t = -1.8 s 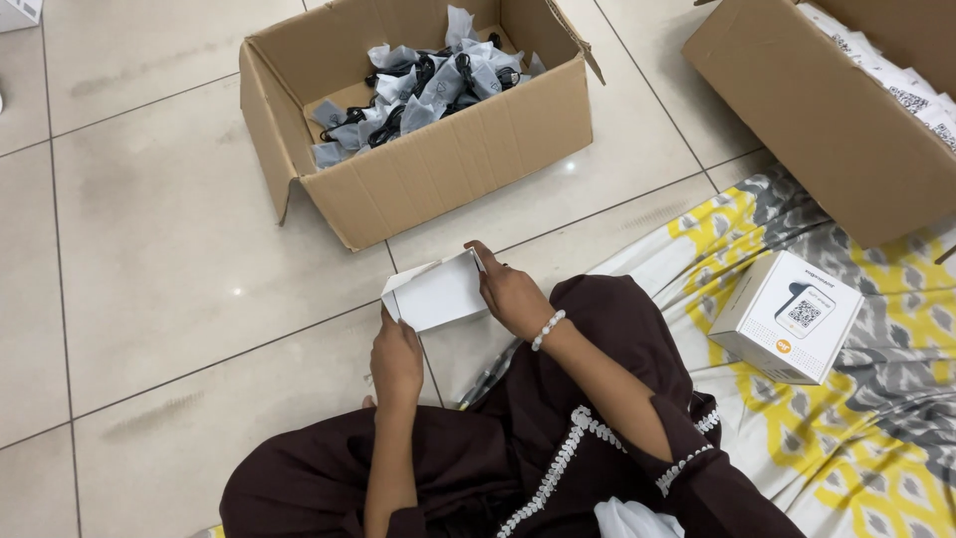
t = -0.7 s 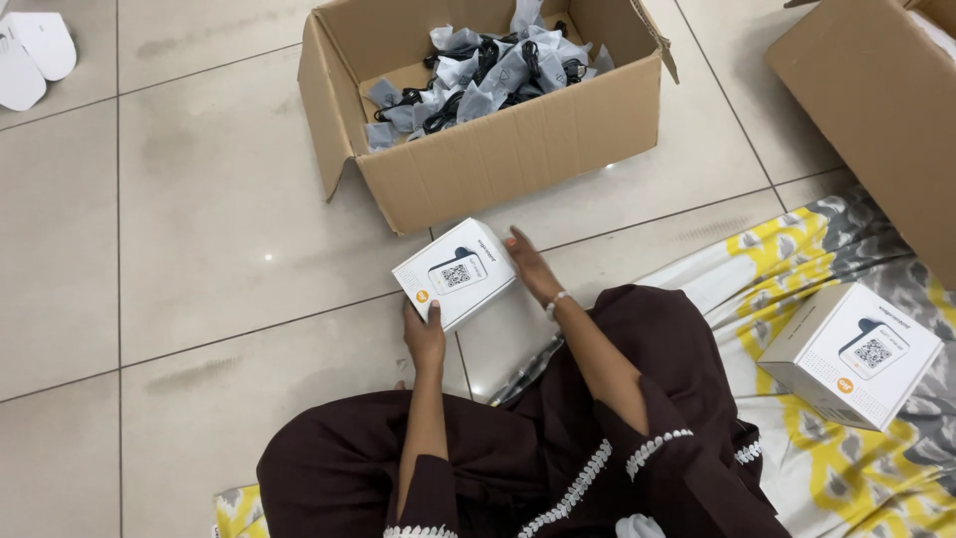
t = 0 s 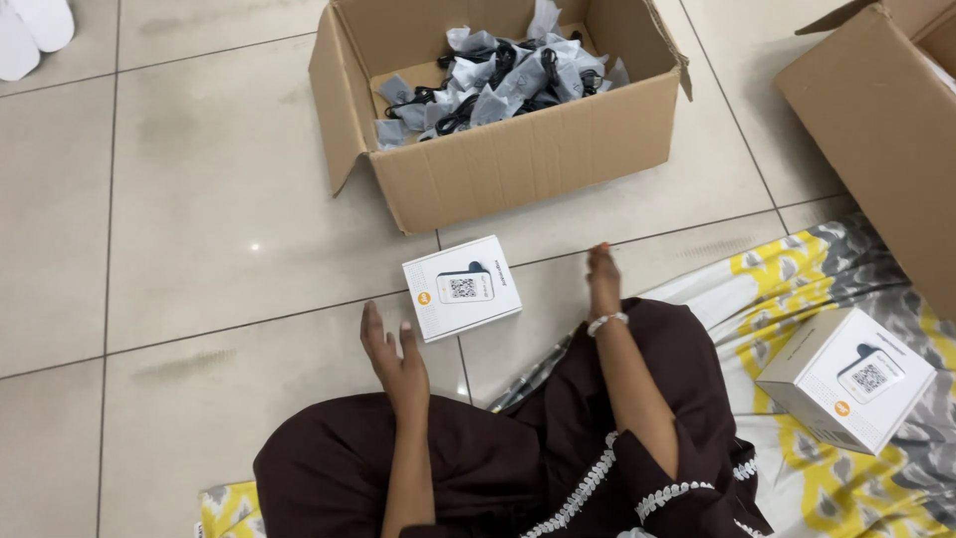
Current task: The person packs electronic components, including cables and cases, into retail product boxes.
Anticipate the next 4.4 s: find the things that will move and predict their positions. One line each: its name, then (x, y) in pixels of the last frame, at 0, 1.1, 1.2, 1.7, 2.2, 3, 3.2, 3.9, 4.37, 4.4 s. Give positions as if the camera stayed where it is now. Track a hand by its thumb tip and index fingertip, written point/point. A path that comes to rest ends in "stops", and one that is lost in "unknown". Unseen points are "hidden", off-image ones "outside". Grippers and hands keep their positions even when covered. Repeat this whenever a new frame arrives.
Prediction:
white retail product box: (848, 380) (848, 380) (848, 380) (848, 380) (870, 362) (489, 304) (476, 299) (497, 285) (505, 298) (507, 299)
left hand: (404, 322)/(370, 303) (518, 385)/(521, 369) (518, 387)/(521, 370) (678, 365)/(686, 347) (846, 378)/(830, 359) (466, 313)/(411, 293) (443, 318)/(382, 334) (447, 276)/(447, 259) (571, 386)/(545, 312) (569, 383)/(543, 313)
right hand: (603, 248)/(594, 246) (489, 420)/(492, 411) (487, 422)/(486, 410) (716, 381)/(706, 352) outside/(944, 373) (494, 394)/(550, 328) (552, 286)/(565, 264) (526, 308)/(579, 276) (576, 315)/(611, 292) (575, 315)/(611, 292)

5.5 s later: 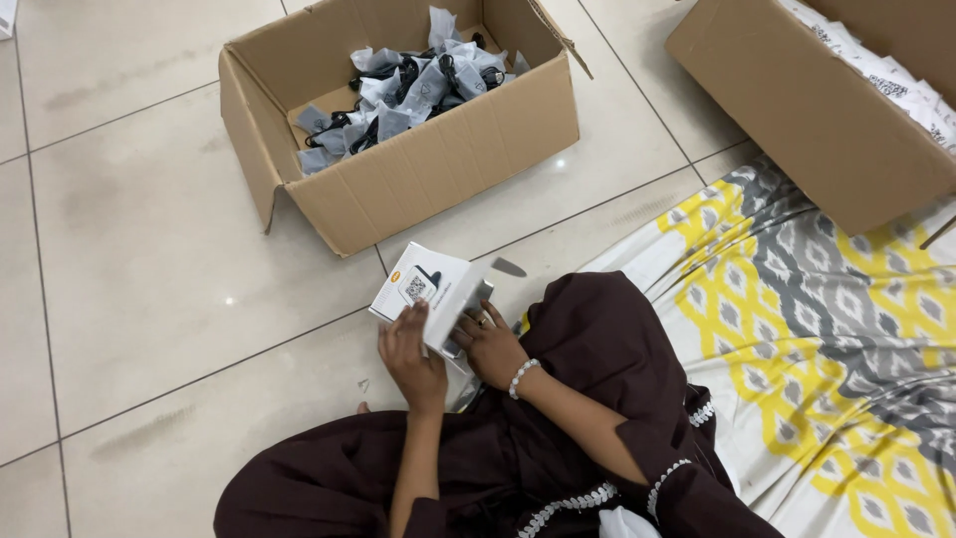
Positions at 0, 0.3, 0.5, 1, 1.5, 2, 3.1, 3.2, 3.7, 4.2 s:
coiled black cable: hidden hidden hidden hidden (460, 297) hidden hidden hidden (496, 287) hidden
left hand: (428, 334)/(424, 303) (282, 268)/(262, 281) (338, 317)/(288, 321) (448, 330)/(442, 284) (437, 320)/(411, 272) (436, 313)/(408, 271) (432, 307)/(408, 270) (432, 306)/(408, 269) (431, 311)/(406, 273) (441, 325)/(441, 291)
right hand: (473, 357)/(463, 342) (483, 355)/(462, 344) (479, 352)/(464, 336) (492, 325)/(484, 321) (492, 324)/(486, 316) (445, 328)/(461, 300) (439, 307)/(431, 290) (438, 311)/(434, 298) (488, 274)/(486, 270) (462, 264)/(456, 245)

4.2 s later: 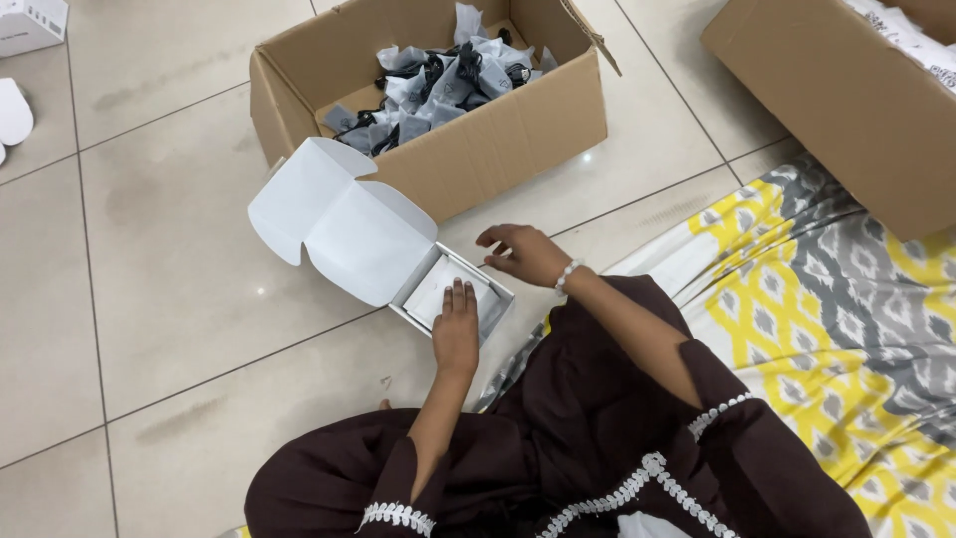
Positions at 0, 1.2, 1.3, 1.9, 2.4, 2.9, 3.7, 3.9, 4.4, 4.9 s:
white retail product box: (450, 299) (467, 340) (466, 339) (464, 335) (463, 334) (478, 333) (455, 315) (446, 313) (450, 281) (439, 316)
left hand: (464, 318)/(464, 284) (457, 367)/(441, 354) (453, 363)/(444, 355) (449, 369)/(447, 365) (451, 359)/(443, 350) (476, 402)/(380, 370) (424, 348)/(411, 320) (417, 334)/(399, 303) (454, 337)/(412, 296) (483, 361)/(433, 333)
right hand: (487, 258)/(482, 238) (499, 334)/(496, 303) (499, 330)/(500, 322) (506, 324)/(505, 311) (510, 328)/(509, 325) (527, 360)/(522, 269) (499, 312)/(485, 274) (494, 308)/(479, 268) (490, 297)/(488, 250) (476, 280)/(465, 258)

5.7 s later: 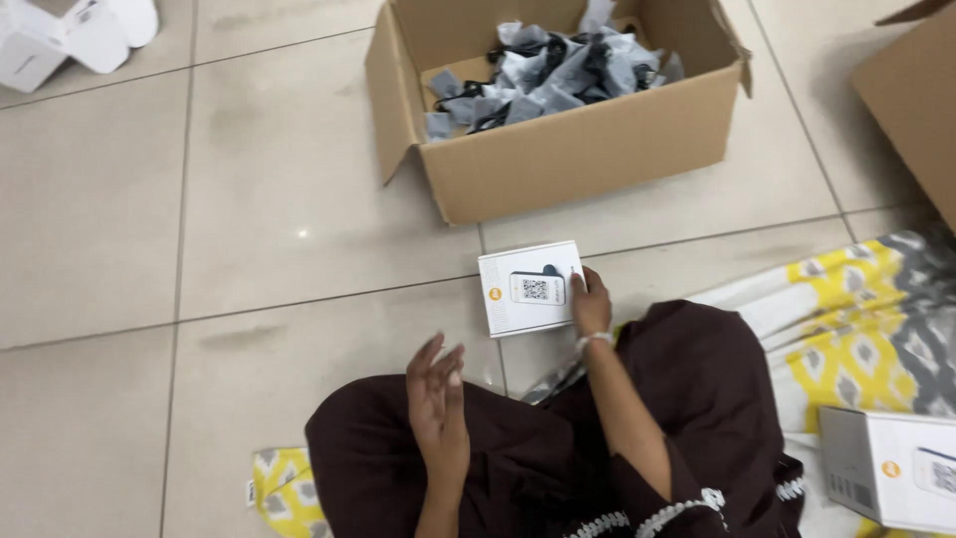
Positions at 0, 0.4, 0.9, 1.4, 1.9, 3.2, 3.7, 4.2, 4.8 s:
white retail product box: (532, 288) outside hidden hidden hidden hidden hidden hidden hidden
white retail product box: (893, 466) (893, 466) (893, 466) (909, 428) (531, 252) (546, 285) (539, 280) stops
left hand: (456, 374)/(436, 340) (380, 471)/(352, 460) (590, 364)/(593, 341) (921, 465)/(848, 389) (518, 273)/(442, 236) (578, 367)/(556, 306) (558, 330)/(510, 285) (467, 222)/(402, 202) (520, 310)/(518, 258)
right hand: (575, 272)/(579, 267) (326, 428)/(303, 387) outside outside (595, 277)/(576, 267) (608, 335)/(580, 308) (566, 349)/(553, 314) (561, 352)/(551, 319) (578, 349)/(569, 342)

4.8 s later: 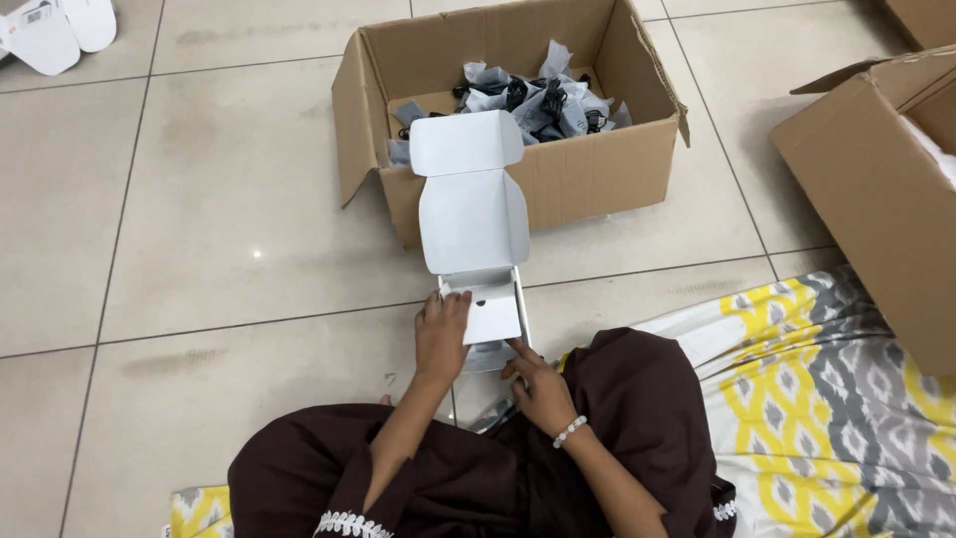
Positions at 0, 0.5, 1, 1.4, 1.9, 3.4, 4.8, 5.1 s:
white retail product box: (485, 314) (490, 311) (488, 310) (488, 312) (487, 310) (491, 357) (496, 338) (494, 333)
coiled black cable: hidden hidden (492, 320) (487, 326) (541, 329) hidden hidden hidden
left hand: (466, 344)/(466, 292) (456, 312)/(461, 284) (462, 320)/(455, 284) (461, 316)/(459, 289) (459, 322)/(457, 284) (432, 292)/(430, 271) (479, 340)/(459, 319) (466, 332)/(460, 317)
right hand: (520, 384)/(512, 377) (492, 331)/(482, 320) (593, 213)/(575, 205) (499, 327)/(486, 319) (544, 326)/(554, 327) (519, 276)/(519, 247) (534, 340)/(538, 332) (536, 351)/(545, 301)

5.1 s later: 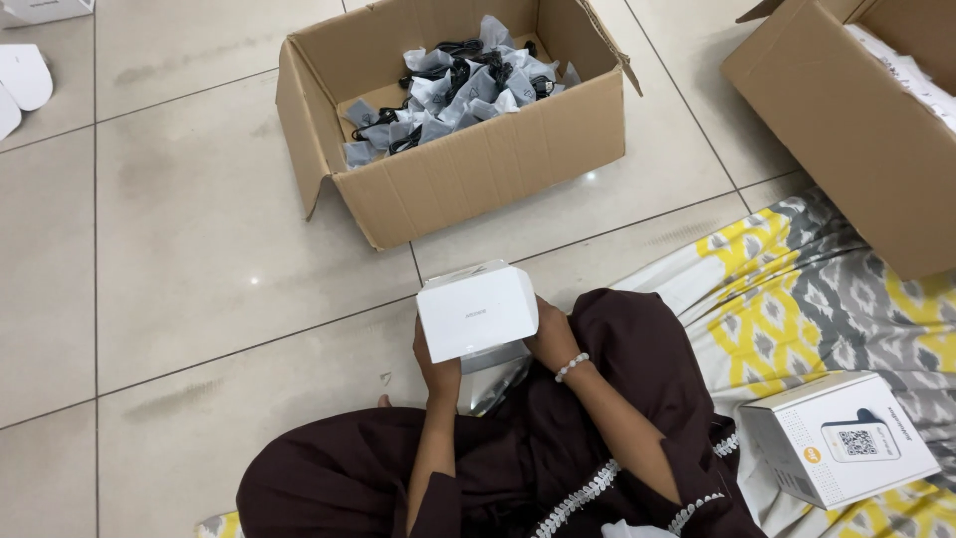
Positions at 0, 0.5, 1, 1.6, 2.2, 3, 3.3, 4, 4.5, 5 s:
white retail product box: (476, 314) (478, 313) (474, 284) (471, 308) (475, 311) (475, 325) (444, 315) (483, 297) outside hidden
left hand: (447, 319)/(439, 305) (473, 349)/(387, 307) (465, 347)/(436, 303) (437, 323)/(433, 306) (440, 330)/(443, 327) (478, 363)/(413, 340) (506, 360)/(444, 337) (457, 326)/(417, 310) (405, 493)/(387, 495) (633, 364)/(637, 339)
right hand: (520, 324)/(519, 272) (526, 347)/(564, 258) (513, 342)/(505, 287) (515, 302)/(515, 263) (522, 305)/(520, 268) (514, 298)/(487, 277) (480, 291)/(481, 264) (525, 276)/(539, 267) (226, 532)/(209, 457) (725, 348)/(722, 328)

